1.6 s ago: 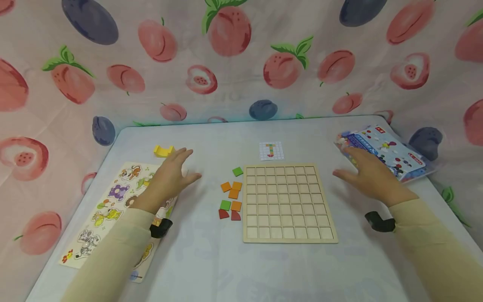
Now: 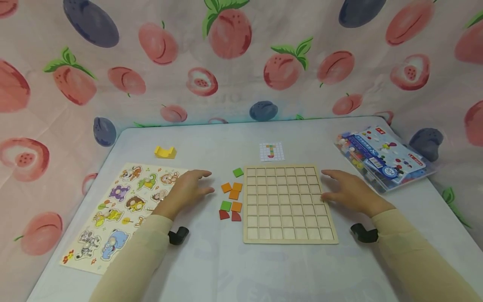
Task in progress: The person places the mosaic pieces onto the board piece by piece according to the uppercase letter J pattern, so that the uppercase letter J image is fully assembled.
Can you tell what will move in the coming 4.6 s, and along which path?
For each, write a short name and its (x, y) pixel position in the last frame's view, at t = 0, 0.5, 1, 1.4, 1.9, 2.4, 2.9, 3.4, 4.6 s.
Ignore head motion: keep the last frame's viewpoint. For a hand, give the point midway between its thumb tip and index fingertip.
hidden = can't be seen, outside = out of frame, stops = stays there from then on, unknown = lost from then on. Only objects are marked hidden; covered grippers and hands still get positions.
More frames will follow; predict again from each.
orange square tile: (226, 188) (226, 188) (226, 188) (226, 188) (227, 186) (226, 185) (227, 182) (244, 181) (268, 177)
left hand: (215, 182) (221, 184) (225, 184) (226, 185) (228, 185) (229, 185) (230, 183) (246, 180) (270, 177)

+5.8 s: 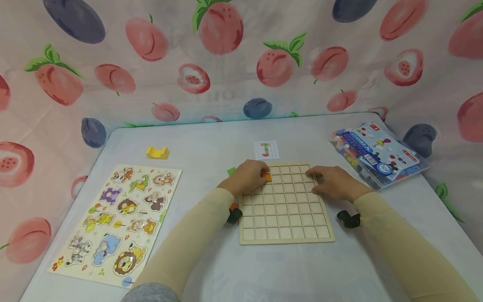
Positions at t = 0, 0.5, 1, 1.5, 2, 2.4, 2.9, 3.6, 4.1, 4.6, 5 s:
left hand: (269, 176) (270, 176) (269, 177) (268, 177) (259, 173) (248, 170) (239, 171) (235, 173) (233, 173) (228, 172) (227, 172)

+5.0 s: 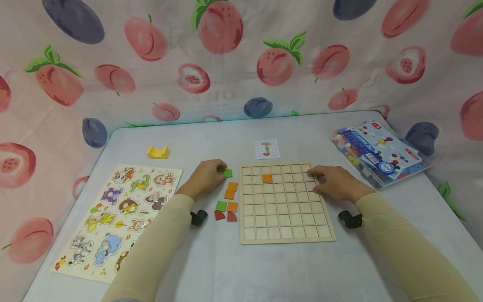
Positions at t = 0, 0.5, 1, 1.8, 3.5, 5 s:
green square tile: (228, 173) (228, 172) (237, 170) (255, 173) (275, 177) (277, 178)
left hand: (228, 172) (229, 170) (236, 168) (255, 171) (275, 174) (277, 176)

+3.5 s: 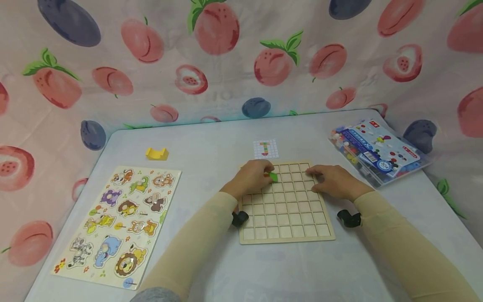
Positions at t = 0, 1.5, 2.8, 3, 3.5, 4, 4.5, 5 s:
left hand: (274, 174) (276, 176) (244, 173) (239, 175) (232, 180) (232, 183) stops

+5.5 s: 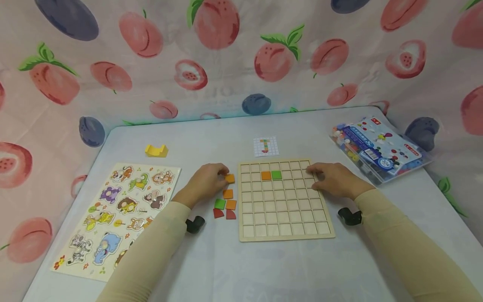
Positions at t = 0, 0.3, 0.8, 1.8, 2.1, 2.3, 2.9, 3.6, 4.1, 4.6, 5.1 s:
orange square tile: (230, 179) (231, 176) (236, 176) (257, 175) (264, 174) (267, 174) (275, 174) (282, 173) (282, 174) stops
left hand: (230, 178) (230, 175) (236, 175) (257, 173) (263, 173) (266, 172) (275, 172) (282, 170) (282, 170) stops

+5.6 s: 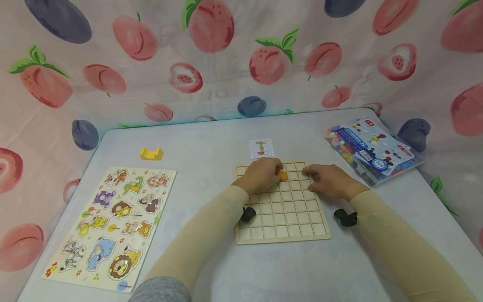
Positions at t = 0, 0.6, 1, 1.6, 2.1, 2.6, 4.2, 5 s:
left hand: (282, 173) (282, 172) (271, 167) (244, 171) (234, 177) (227, 186) (224, 192) (227, 187)

